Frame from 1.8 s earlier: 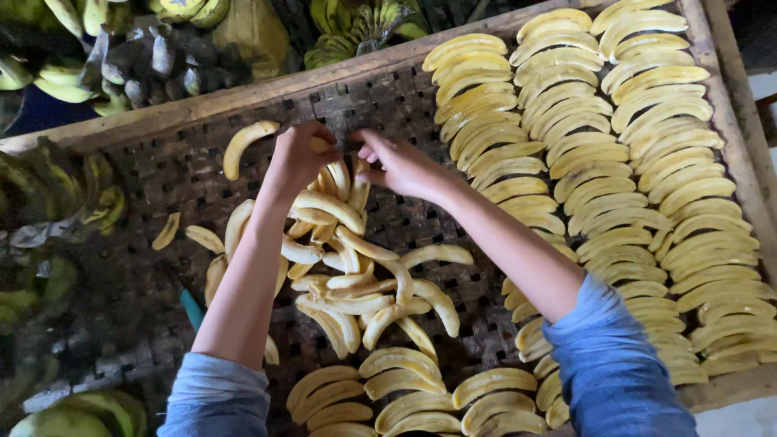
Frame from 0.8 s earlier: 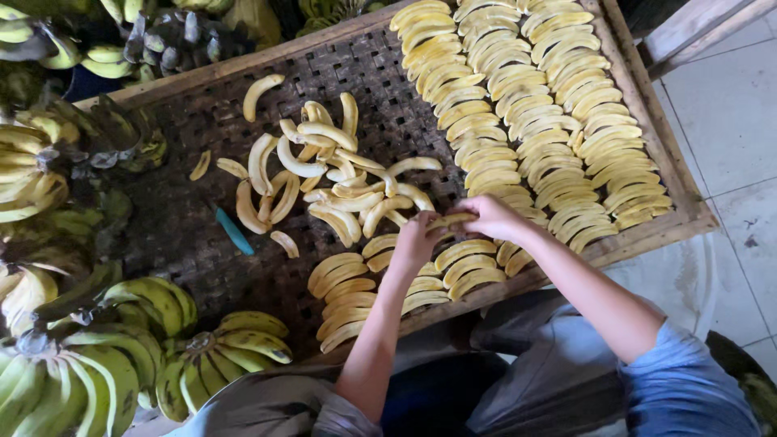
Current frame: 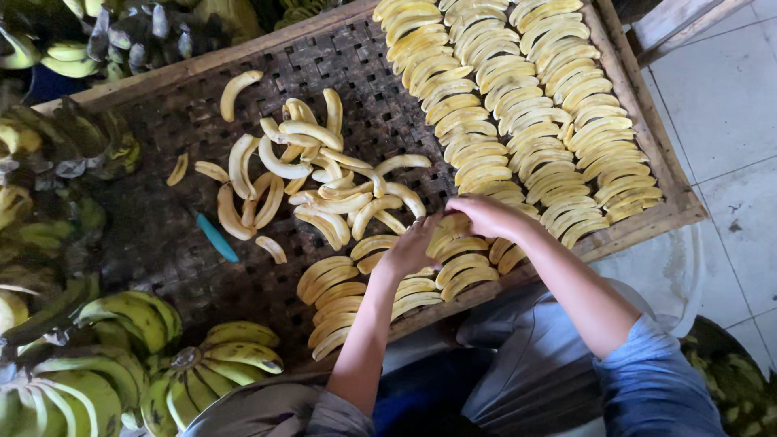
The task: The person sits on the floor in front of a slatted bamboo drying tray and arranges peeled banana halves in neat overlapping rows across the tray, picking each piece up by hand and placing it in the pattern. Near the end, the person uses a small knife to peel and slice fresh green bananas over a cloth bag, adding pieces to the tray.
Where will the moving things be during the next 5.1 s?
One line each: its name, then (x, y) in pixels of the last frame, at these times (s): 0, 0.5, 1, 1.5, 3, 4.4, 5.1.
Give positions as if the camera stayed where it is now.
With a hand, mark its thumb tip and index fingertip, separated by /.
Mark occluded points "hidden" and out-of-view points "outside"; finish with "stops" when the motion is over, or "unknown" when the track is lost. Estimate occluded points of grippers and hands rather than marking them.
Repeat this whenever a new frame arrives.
peeled split banana: (449, 227) (446, 199) (426, 202) (434, 230) (426, 216) stops
peeled banana piece: (408, 197) (408, 197) (408, 197) (408, 197) (427, 191) (412, 187) (429, 202)
left hand: (444, 264)/(443, 208) (444, 215)/(443, 204) (443, 204)/(435, 191) (406, 204)/(403, 196) (435, 207)/(421, 196) (437, 188)/(423, 170) (423, 215)/(422, 199)
right hand: (458, 234)/(447, 211) (455, 217)/(447, 200) (438, 206)/(425, 203) (444, 225)/(442, 223) (446, 202)/(444, 189) (448, 189)/(439, 181) (431, 163)/(430, 148)

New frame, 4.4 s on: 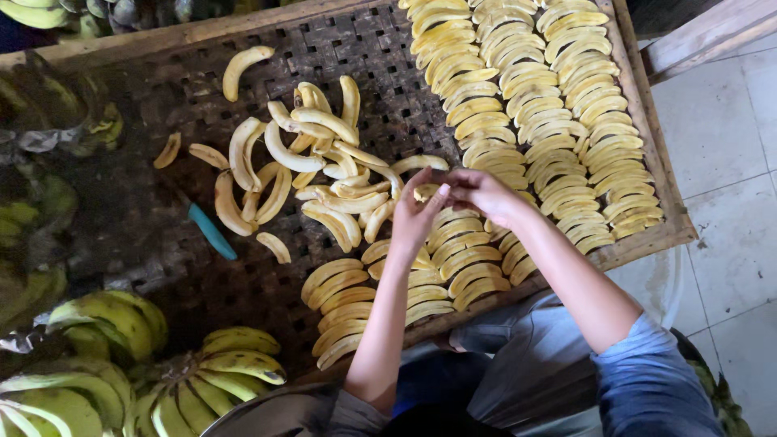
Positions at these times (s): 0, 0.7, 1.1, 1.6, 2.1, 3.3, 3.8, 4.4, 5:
peeled banana piece: (430, 191) (445, 212) stops
pale banana slice: (420, 161) (419, 162) (418, 161) (417, 158) (416, 156) (435, 193) (441, 188) stops
peeled split banana: hidden hidden hidden hidden (353, 182) (352, 181) (375, 174) (399, 176) (366, 185)
left hand: (445, 190)/(430, 170) (423, 215)/(424, 199) (434, 216)/(420, 204) (421, 210)/(407, 196) (421, 215)/(404, 192) (400, 208)/(384, 190) (385, 180)/(375, 168) (400, 180)/(398, 169) (374, 175)/(369, 172)
right hand: (451, 191)/(441, 182) (435, 163)/(435, 147) (412, 167)/(387, 156) (407, 165)/(401, 157) (426, 152)/(415, 142) (442, 178)/(441, 173) (448, 174)/(441, 163) (407, 183)/(405, 173) (456, 166)/(456, 159)

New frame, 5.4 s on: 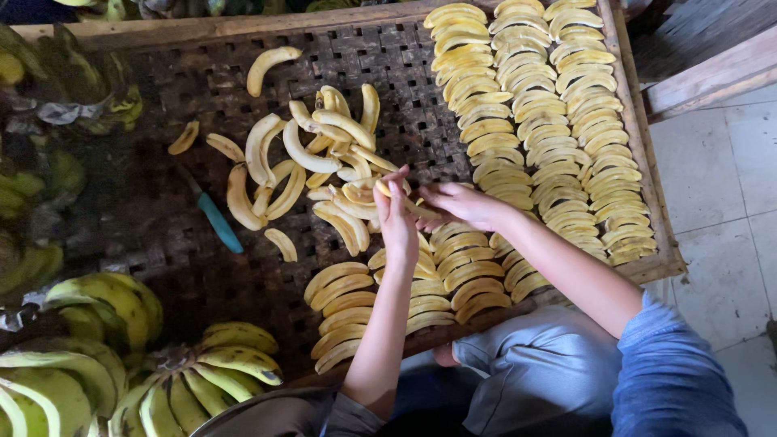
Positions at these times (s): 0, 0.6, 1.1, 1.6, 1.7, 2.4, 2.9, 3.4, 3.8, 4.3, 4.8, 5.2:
peeled split banana: (407, 203) (440, 180) stops
yellow banana slice: (424, 243) (424, 243) (399, 224) (425, 167) (427, 158) (457, 167) hidden hidden hidden hidden hidden hidden
yellow banana slice: (376, 159) (376, 159) (376, 159) (376, 159) (376, 159) (367, 155) (432, 146) (435, 152) (438, 156) (440, 162) stops
pale banana slice: (403, 187) (403, 187) (403, 187) (403, 187) (403, 187) (403, 187) (403, 187) (403, 187) (402, 176) (430, 144) (428, 133) (428, 133)
yellow banana slice: hidden hidden hidden (344, 123) (344, 123) (344, 123) (344, 123) (344, 123) (344, 123) (344, 123) (329, 119) (376, 117)
left hand: (393, 186)/(396, 177) (400, 195)/(403, 177) (361, 179)/(351, 167) (362, 180)/(352, 171) (364, 182)/(356, 172) (354, 185)/(348, 177) (346, 187)/(342, 179) (332, 195)/(328, 186) (330, 196)/(325, 186) (329, 193)/(325, 184) (337, 196)/(333, 187) (331, 197)/(327, 189)
right hand: (422, 192)/(415, 198) (446, 168)/(441, 164) (403, 232)/(409, 215) (426, 175)/(421, 166) (425, 163)/(420, 158) (370, 167)/(370, 151) (428, 150)/(422, 147) (400, 176)/(394, 164) (403, 163)/(398, 150) (442, 136)/(440, 131) (355, 138)/(330, 110) (380, 121)/(377, 114)

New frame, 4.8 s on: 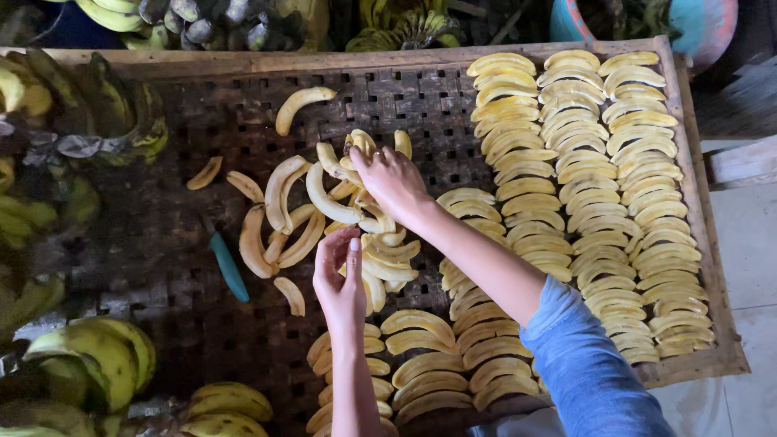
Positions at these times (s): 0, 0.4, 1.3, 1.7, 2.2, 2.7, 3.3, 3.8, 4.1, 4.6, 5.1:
yellow banana slice: (357, 165) (406, 168) (465, 181) stops
yellow banana slice: hidden (370, 169) (360, 161) (425, 154) (446, 170) (455, 166) stops
yellow banana slice: (402, 143) (402, 143) (402, 143) (402, 143) (402, 143) (386, 164) (439, 148) (444, 152) stops
yellow banana slice: hidden hidden hidden hidden hidden hidden (386, 173) (386, 173) (385, 172) (425, 146) (436, 140)
left hand: (356, 242)/(353, 231) (349, 243)/(346, 233) (348, 244)/(346, 235) (337, 252)/(334, 241) (323, 250)/(319, 240) (329, 250)/(323, 241) (329, 253)/(324, 244) (332, 253)/(327, 245) stops
right hand: (382, 176)/(359, 146) (410, 162)/(408, 154) (365, 176)/(369, 153) (427, 150)/(416, 148) (452, 160)/(446, 153) (378, 158)/(396, 133) (435, 144)/(433, 145) (385, 166)/(395, 134) (376, 166)/(392, 137) (437, 145)/(438, 140) (460, 131)/(455, 128)

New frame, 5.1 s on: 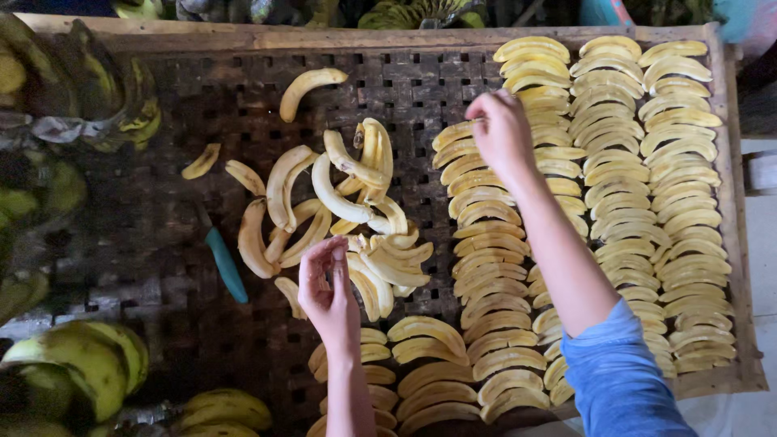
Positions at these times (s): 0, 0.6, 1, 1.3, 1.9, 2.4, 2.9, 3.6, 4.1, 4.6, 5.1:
yellow banana slice: (455, 132) (484, 126) (484, 126) (484, 126) (484, 126) (484, 126) (484, 126) (484, 126) (484, 126) hidden hidden
pale banana slice: (381, 147) (409, 112) (442, 117) (468, 113) stops
bruised banana slice: (348, 163) (348, 163) (348, 163) (348, 163) (350, 147) (445, 90) (459, 97) stops
pale banana slice: hidden hidden hidden hidden hidden (373, 147) (373, 147) (413, 111) (455, 73) (468, 74) (468, 74)
yellow banana slice: hidden (414, 150) (414, 150) (414, 150) (414, 150) (414, 150) (414, 150) (414, 150) (414, 150) (414, 150) (367, 171)
left hand: (340, 252)/(336, 241) (327, 254)/(322, 244) (318, 253)/(315, 243) (318, 253)/(314, 243) (318, 251)/(315, 242) (320, 251)/(316, 241) (323, 253)/(320, 243) stops
right hand: (477, 120)/(473, 117) (401, 116)/(401, 117) (430, 102)/(427, 103) (409, 118)/(410, 113) (343, 164)/(344, 147) (436, 79)/(432, 80) (458, 86)/(448, 69) (375, 135)/(359, 121) (458, 75)/(465, 71) (435, 96)/(433, 88) (374, 178)/(349, 167)

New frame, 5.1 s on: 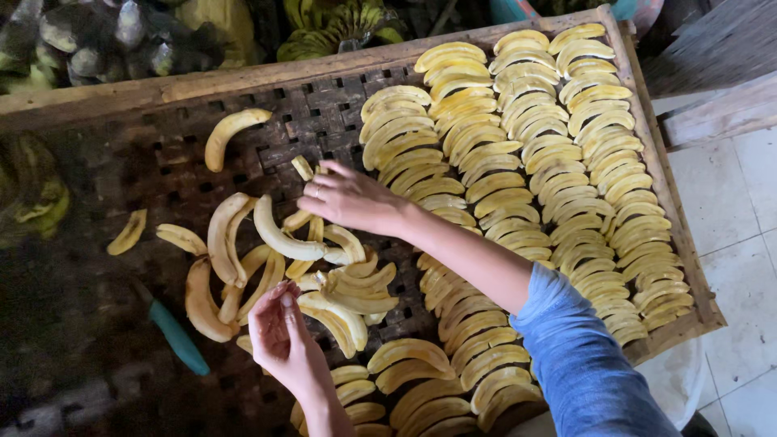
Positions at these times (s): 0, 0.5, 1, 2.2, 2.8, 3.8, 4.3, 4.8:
yellow banana slice: (305, 211) (374, 85) (386, 75) stops
yellow banana slice: hidden (312, 201) (301, 215) (351, 137) stops
right hand: (326, 205)/(298, 199) (390, 67)/(370, 67) (317, 196)/(306, 195) (384, 130)/(389, 98) (369, 138)/(385, 90) (425, 109)/(410, 90) (404, 140)/(398, 119) (392, 119)/(383, 100)

